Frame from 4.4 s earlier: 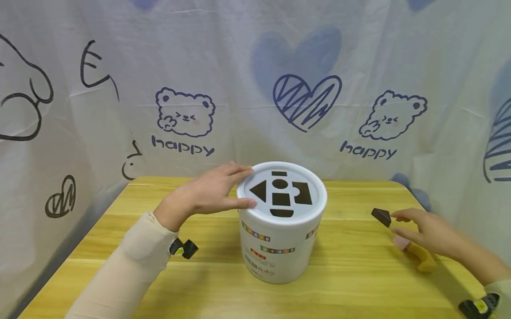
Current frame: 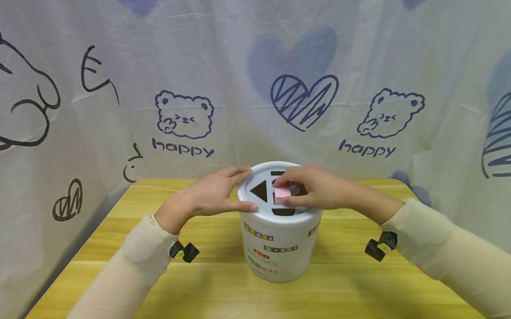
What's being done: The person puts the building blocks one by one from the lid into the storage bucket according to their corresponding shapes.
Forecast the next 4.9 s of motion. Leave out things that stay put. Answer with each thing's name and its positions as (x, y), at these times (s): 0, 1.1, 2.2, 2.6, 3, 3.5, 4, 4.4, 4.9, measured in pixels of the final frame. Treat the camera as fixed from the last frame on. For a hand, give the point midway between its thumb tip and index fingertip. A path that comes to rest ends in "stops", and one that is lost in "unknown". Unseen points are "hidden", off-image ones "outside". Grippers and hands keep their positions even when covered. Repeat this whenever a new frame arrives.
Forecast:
yellow arch block: (422, 254) (422, 254) (422, 254) (422, 254) (422, 254) (422, 254) (422, 254) (423, 253) (414, 247)
right hand: (275, 194) (301, 188) (370, 206) (393, 218) (402, 234) (404, 245) (405, 249) (406, 250) (396, 241)

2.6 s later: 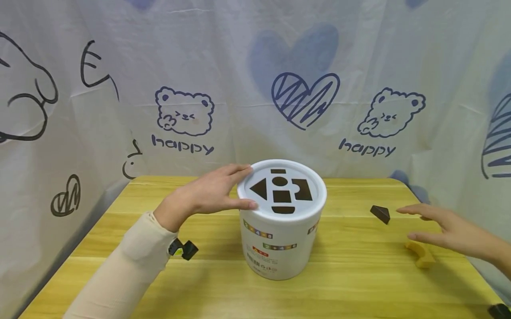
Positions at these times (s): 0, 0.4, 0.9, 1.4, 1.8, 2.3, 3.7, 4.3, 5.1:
yellow arch block: (420, 253) (420, 253) (420, 253) (420, 253) (421, 253) (412, 247) (363, 192) (337, 177) (305, 179)
right hand: (392, 218) (401, 233) (402, 245) (403, 249) (404, 250) (395, 241) (345, 191) (323, 178) (293, 181)

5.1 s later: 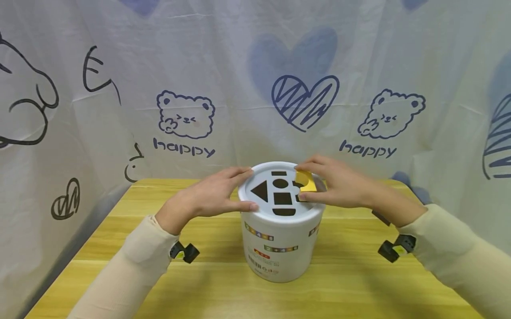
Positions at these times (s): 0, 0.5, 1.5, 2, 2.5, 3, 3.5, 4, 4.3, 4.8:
right hand: (294, 183) (291, 187) (314, 183) (337, 185) (359, 196) (370, 206) (376, 210) (378, 213) stops

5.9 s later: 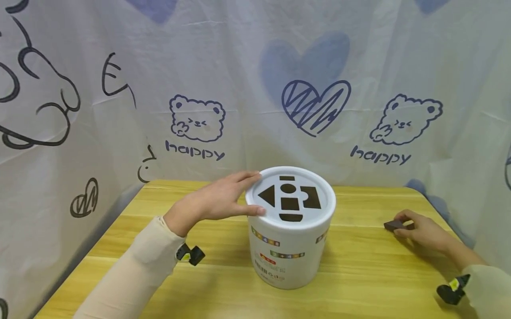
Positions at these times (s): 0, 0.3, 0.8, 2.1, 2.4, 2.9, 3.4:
dark brown triangular block: (394, 226) (393, 226) (390, 226) (364, 191) (353, 185) (326, 180) hidden
right hand: (383, 224) (379, 224) (377, 224) (355, 191) (346, 184) (322, 180) unknown

